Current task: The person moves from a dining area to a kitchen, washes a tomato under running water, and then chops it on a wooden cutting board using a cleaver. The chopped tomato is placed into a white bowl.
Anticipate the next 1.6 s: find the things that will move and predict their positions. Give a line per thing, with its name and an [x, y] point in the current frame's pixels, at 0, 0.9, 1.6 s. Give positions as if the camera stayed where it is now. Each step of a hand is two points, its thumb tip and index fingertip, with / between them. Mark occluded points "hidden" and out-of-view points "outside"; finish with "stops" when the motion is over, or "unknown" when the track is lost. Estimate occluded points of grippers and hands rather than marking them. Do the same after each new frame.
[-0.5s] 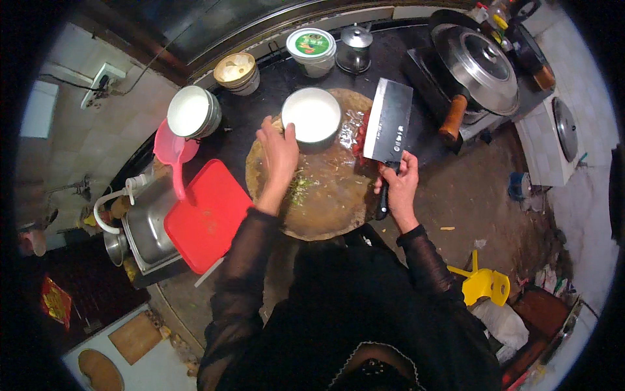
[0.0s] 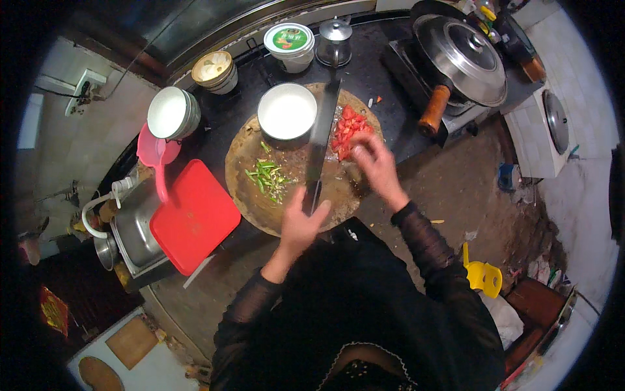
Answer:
steel cleaver with black handle: [323, 137] [327, 172] [307, 128]
chopped tomato pieces: [350, 131] [344, 141] [314, 107]
left hand: [327, 204]/[319, 195] [340, 208]/[343, 215] [329, 176]/[326, 185]
right hand: [358, 148]/[358, 137] [349, 134]/[349, 120] [318, 94]/[314, 83]

